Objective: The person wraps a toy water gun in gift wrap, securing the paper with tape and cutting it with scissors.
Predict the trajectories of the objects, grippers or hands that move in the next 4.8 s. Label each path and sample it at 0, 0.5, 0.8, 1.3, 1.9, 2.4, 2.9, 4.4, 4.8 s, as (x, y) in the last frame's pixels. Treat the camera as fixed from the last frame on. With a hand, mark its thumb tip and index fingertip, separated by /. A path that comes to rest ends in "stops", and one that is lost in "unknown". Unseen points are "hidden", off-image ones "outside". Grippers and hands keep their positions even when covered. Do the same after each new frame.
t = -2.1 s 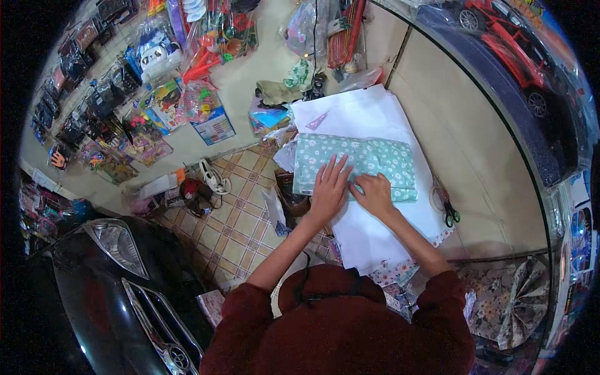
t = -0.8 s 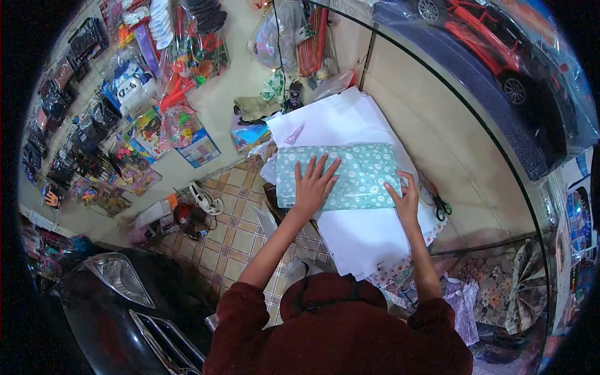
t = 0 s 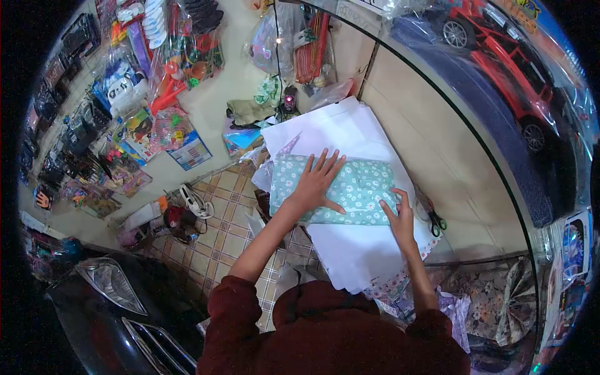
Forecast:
left hand: (341, 216)/(343, 156) (341, 215)/(343, 158) (342, 216)/(338, 156) (343, 215)/(333, 155) (344, 213)/(334, 152) (335, 207)/(341, 163) (333, 225)/(358, 200) (293, 221)/(269, 202) (289, 212)/(270, 200)
right hand: (384, 203)/(395, 192) (358, 152)/(360, 154) (354, 157)/(361, 161) (353, 160)/(359, 163) (339, 153)/(348, 151) (343, 226)/(346, 207) (349, 236)/(349, 234) (348, 215)/(351, 210) (341, 211)/(359, 205)

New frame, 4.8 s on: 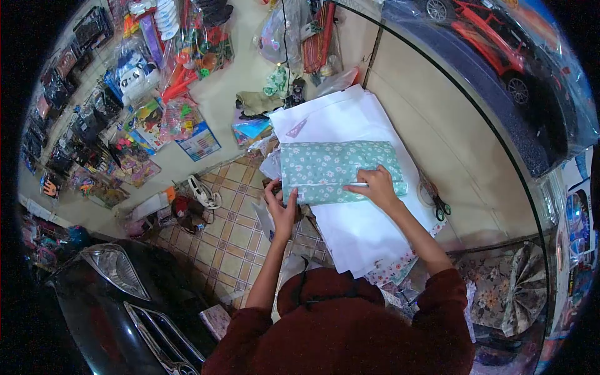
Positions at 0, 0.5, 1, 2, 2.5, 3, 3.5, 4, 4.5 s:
black and green scissors: (439, 202) (439, 202) (439, 202) (439, 202) (421, 185) (399, 164) (369, 159) (359, 156) (348, 154)
roll of clear tape: (428, 193) (428, 193) (428, 193) (421, 188) (417, 186) (399, 173) (374, 174) (376, 190) (385, 194)
left hand: (295, 191)/(277, 179) (284, 188)/(271, 181) (302, 186)/(294, 172) (358, 183)/(364, 167) (357, 183)/(363, 167) (358, 183)/(362, 167) (356, 183)/(368, 174) (357, 185)/(363, 158) (358, 181)/(362, 155)
right hand: (346, 190)/(364, 185) (349, 176)/(370, 170) (348, 176)/(369, 171) (406, 181)/(413, 177) (415, 190)/(419, 187) (400, 183)/(399, 175) (386, 179)/(377, 175) (391, 181)/(382, 180) (399, 183)/(392, 181)

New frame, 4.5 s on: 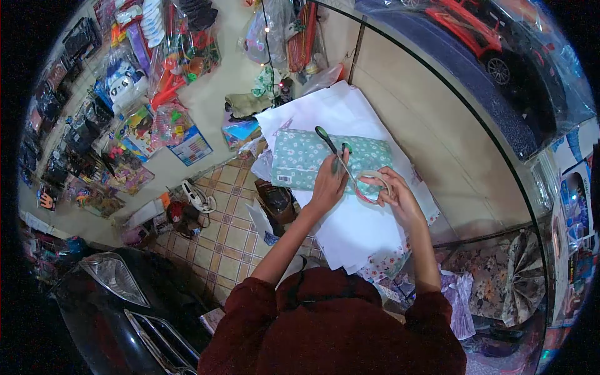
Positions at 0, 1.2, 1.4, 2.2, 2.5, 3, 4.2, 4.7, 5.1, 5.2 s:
black and green scissors: (333, 150) (349, 128) (353, 130) (353, 130) (353, 130) (353, 130) (353, 130) (345, 127) stops
roll of clear tape: (371, 187) (371, 168) (362, 170) (343, 184) (359, 184) (355, 182) (342, 199) (330, 192) (326, 183) (328, 182)
left hand: (346, 176)/(347, 150) (344, 138)/(345, 131) (347, 149)/(346, 146) (326, 177)/(325, 176) (313, 179)/(313, 179) (306, 180)/(308, 181) (320, 162)/(322, 164) (319, 152)/(323, 152) (315, 147)/(317, 148) (316, 146)/(317, 147)
right hand: (386, 176)/(379, 175) (379, 177)/(376, 174) (373, 178)/(369, 177) (355, 195)/(353, 190) (354, 191)/(353, 187) (349, 185)/(353, 186) (356, 188)/(356, 189) (341, 129)/(348, 121) (347, 132)/(348, 124) (346, 132)/(347, 123)

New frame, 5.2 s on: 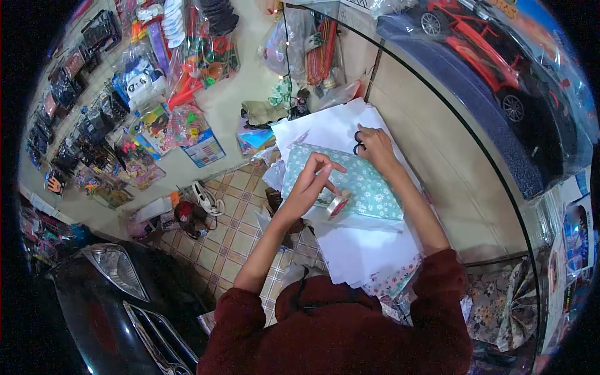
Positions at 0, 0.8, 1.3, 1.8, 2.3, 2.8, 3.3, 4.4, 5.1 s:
black and green scissors: (360, 143) (366, 179) (378, 171) (369, 191) (370, 196) (375, 198) (380, 195) (378, 172) (378, 177)
roll of clear tape: (338, 202) (335, 199) (332, 197) (331, 200) (340, 206) (342, 209) (346, 207) (342, 208) (326, 138)
left hand: (329, 166)/(331, 166) (332, 169)/(332, 166) (330, 169)/(326, 167) (338, 170)/(336, 168) (351, 178)/(349, 175) (350, 174)/(348, 174) (329, 194)/(330, 196) (303, 189)/(307, 192) (297, 178)/(303, 182)
right hand: (359, 150)/(361, 142) (373, 196)/(376, 176) (397, 200)/(389, 172) (395, 213)/(381, 184) (395, 213)/(381, 189) (398, 211)/(387, 195) (397, 209)/(390, 196) (353, 206)/(362, 203) (361, 166)/(373, 153)

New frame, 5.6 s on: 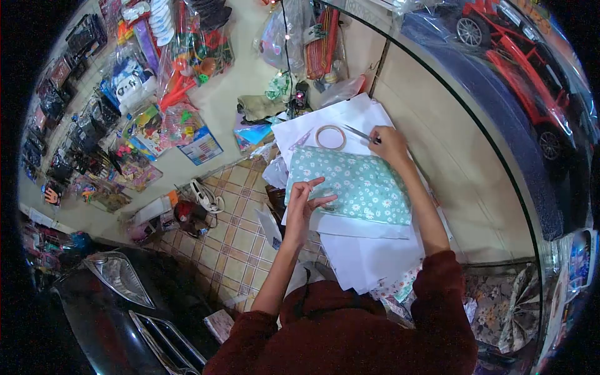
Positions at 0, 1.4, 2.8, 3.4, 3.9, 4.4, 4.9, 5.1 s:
left hand: (305, 187)/(311, 190) (332, 243)/(326, 239) (330, 241)/(333, 239) (329, 235)/(333, 233) (333, 233)/(335, 226) (334, 218)/(338, 208) (339, 206)/(340, 200) (336, 207)/(338, 197)
right hand: (371, 146)/(372, 139) (354, 254)/(353, 245) (361, 243)/(365, 241) (361, 234)/(365, 234) (364, 236)/(365, 232) (367, 222)/(367, 216) (365, 211)/(370, 207) (366, 213)/(371, 208)

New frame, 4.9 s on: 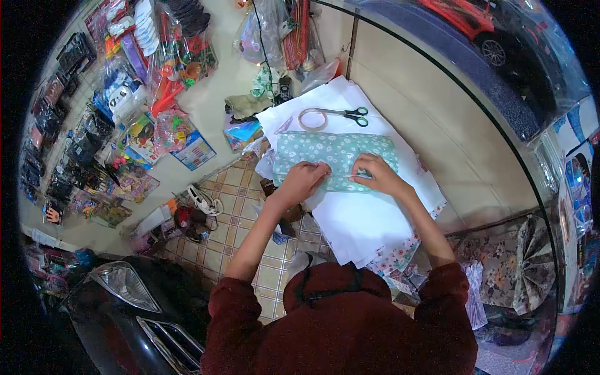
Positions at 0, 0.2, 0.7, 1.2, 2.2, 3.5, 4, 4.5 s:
left hand: (325, 176)/(326, 171) (323, 178)/(323, 169) (338, 192)/(368, 167) (346, 184)/(369, 156) (319, 190)/(336, 179) (282, 184)/(278, 187) (287, 182)/(271, 175) (334, 190)/(339, 171)
right hand: (352, 180)/(356, 175) (353, 181)/(358, 176) (355, 203)/(354, 195) (357, 207)/(355, 204) (359, 187)/(359, 181) (352, 180)/(358, 174) (350, 181)/(357, 175) (349, 179)/(353, 162)

